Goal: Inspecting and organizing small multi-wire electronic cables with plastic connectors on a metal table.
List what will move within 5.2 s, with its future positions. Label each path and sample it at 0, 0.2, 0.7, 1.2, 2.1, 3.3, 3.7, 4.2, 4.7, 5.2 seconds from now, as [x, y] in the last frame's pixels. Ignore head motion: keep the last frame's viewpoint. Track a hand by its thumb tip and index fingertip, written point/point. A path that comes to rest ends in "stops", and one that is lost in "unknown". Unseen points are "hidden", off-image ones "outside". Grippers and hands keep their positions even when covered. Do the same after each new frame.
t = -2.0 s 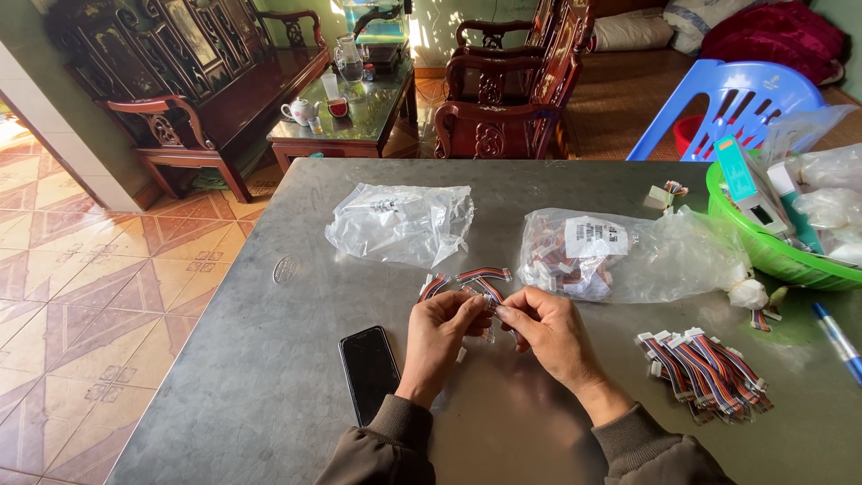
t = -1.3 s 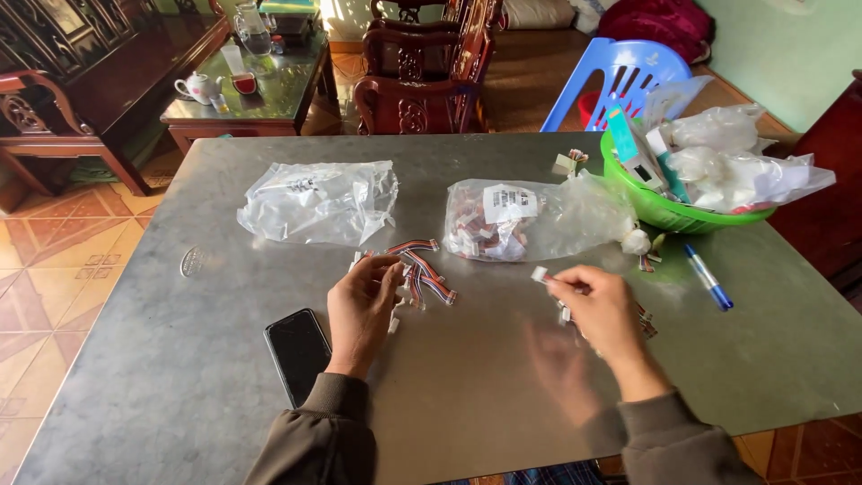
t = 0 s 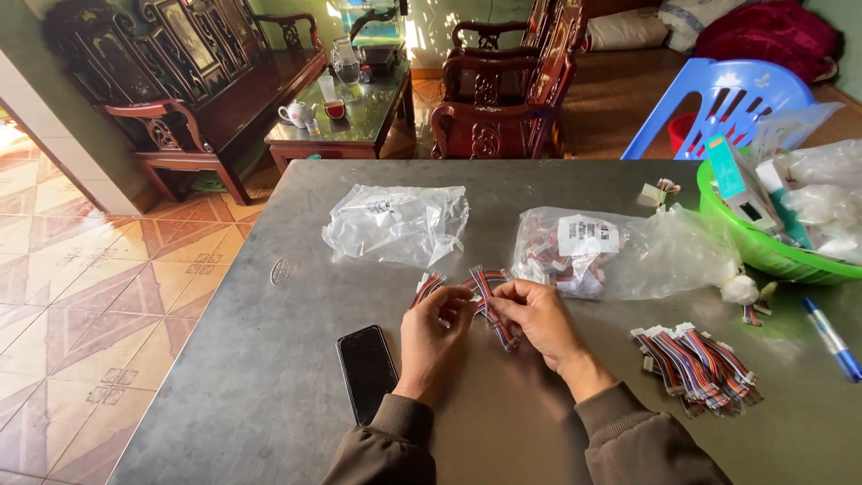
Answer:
multicolored ribbon cable: [485, 294] [486, 287] [495, 291] [494, 293] [503, 304] [496, 295] [502, 300] [497, 316] [488, 333] [496, 310]
left hand: [474, 305]/[473, 295] [492, 312]/[484, 301] [491, 321]/[491, 316] [494, 323]/[495, 320] [503, 329]/[503, 330] [496, 322]/[496, 325] [501, 329]/[500, 331] [494, 308]/[487, 298] [492, 306]/[490, 302] [501, 326]/[505, 334]
right hand: [485, 298]/[488, 302] [483, 297]/[487, 300] [478, 305]/[479, 303] [480, 307]/[486, 310] [500, 287]/[505, 291] [482, 307]/[491, 313] [491, 291]/[499, 298] [486, 300]/[491, 309] [476, 317]/[485, 324] [489, 298]/[495, 305]

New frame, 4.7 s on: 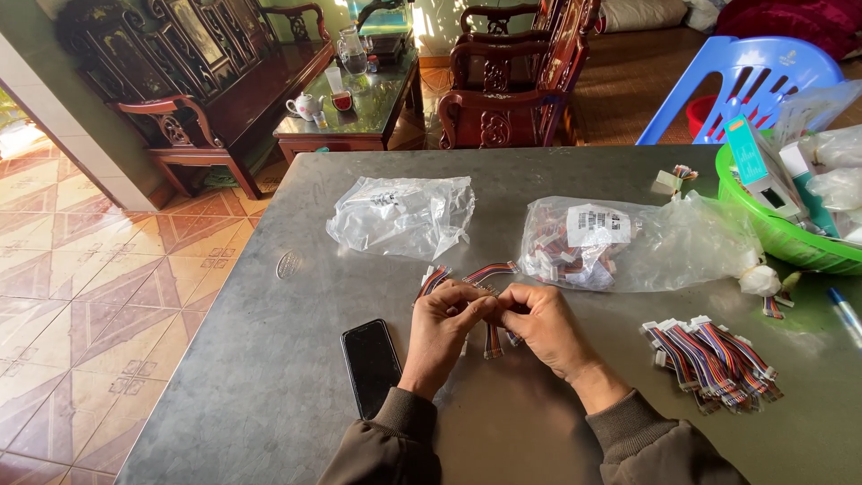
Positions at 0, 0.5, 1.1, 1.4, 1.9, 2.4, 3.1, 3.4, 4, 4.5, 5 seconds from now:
multicolored ribbon cable: [492, 326] [500, 302] [490, 325] [495, 333] [480, 311] [482, 316] [500, 281] [488, 275] [494, 282] [495, 286] [494, 278]
left hand: [496, 298]/[494, 294] [505, 319]/[509, 327] [494, 295]/[494, 292] [497, 299]/[493, 303] [479, 286]/[476, 298] [482, 291]/[478, 301] [502, 311]/[491, 280] [491, 303]/[477, 269] [493, 312]/[483, 270] [492, 315]/[485, 276] [492, 307]/[478, 269]
right hand: [479, 309]/[489, 316] [493, 290]/[500, 297] [482, 308]/[490, 317] [479, 314]/[490, 324] [480, 328]/[478, 337] [478, 335]/[492, 346] [493, 281]/[493, 301] [485, 296]/[487, 292] [493, 291]/[498, 293] [524, 267]/[521, 270] [487, 295]/[491, 298]

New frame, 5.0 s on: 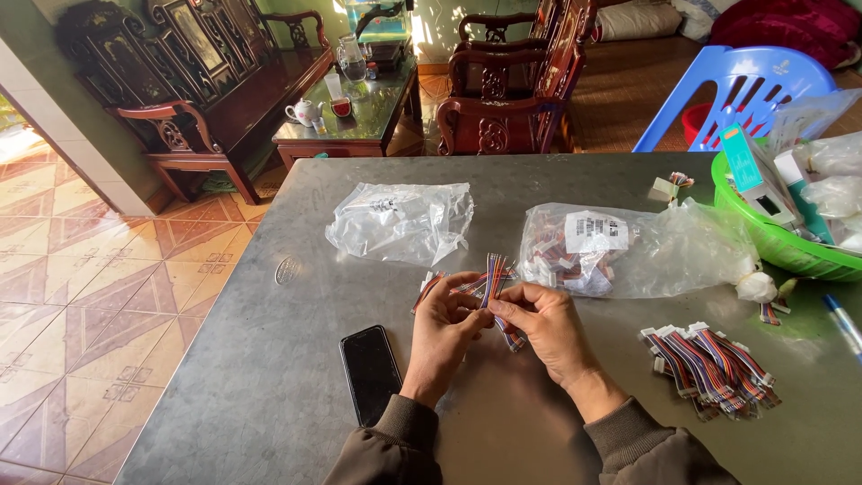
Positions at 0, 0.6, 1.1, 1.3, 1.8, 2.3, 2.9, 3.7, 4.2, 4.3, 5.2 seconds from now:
right hand: [487, 302]/[490, 304] [494, 305]/[498, 307] [515, 277]/[513, 282] [488, 299]/[492, 299] [494, 304]/[500, 306] [497, 303]/[503, 301] [491, 303]/[496, 305] [493, 304]/[499, 300] [507, 285]/[508, 288] [490, 300]/[495, 297] [491, 305]/[496, 304]

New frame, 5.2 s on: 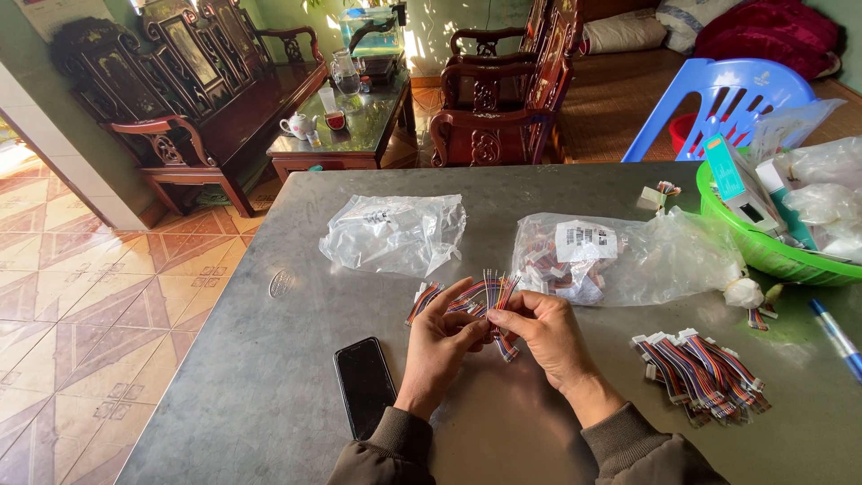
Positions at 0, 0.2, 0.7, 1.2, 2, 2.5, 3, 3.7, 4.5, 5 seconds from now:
multicolored ribbon cable: [494, 299] [494, 299] [495, 299] [510, 305] [519, 299] [522, 292] [518, 293] [517, 297] [516, 302] [513, 304]
left hand: [488, 326]/[472, 280] [489, 321]/[475, 281] [487, 321]/[472, 281] [497, 334]/[486, 286] [485, 319]/[479, 329] [472, 310]/[480, 300] [465, 299]/[472, 294] [476, 308]/[475, 282] stops
right hand: [484, 316]/[490, 314] [491, 312]/[499, 324] [490, 310]/[499, 324] [495, 298]/[496, 303] [502, 294]/[503, 305] [507, 299]/[513, 306] [506, 300]/[507, 306] [500, 307]/[501, 305] [498, 312]/[499, 311] [499, 311]/[497, 311]

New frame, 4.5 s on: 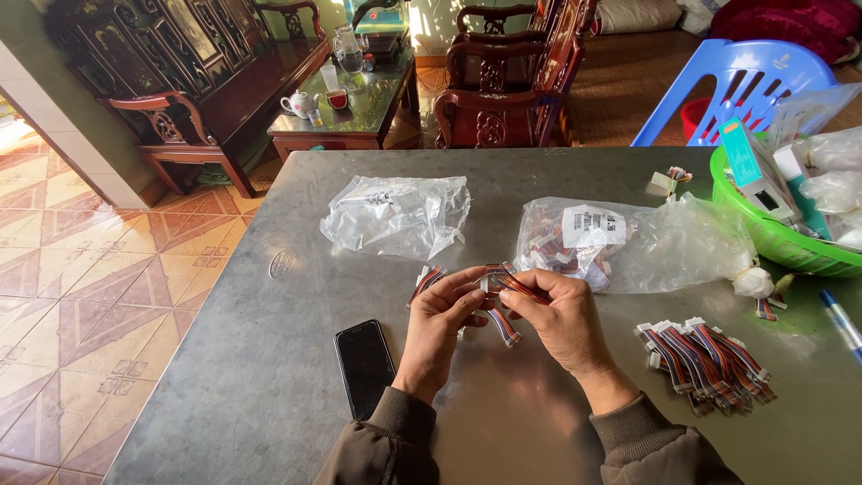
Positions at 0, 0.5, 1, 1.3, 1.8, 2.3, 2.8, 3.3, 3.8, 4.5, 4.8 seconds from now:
multicolored ribbon cable: [520, 286] [517, 288] [516, 285] [517, 286] [516, 288] [518, 289] [516, 290] [505, 302] [509, 301] [516, 289] [517, 289]
left hand: [482, 293]/[482, 265] [482, 292]/[483, 266] [483, 293]/[484, 268] [483, 293]/[485, 269] [485, 296]/[486, 271] [485, 297]/[486, 272] [488, 300]/[489, 276] [487, 305]/[487, 283] [483, 291]/[484, 287] [490, 291]/[490, 297] [490, 303]/[495, 284]

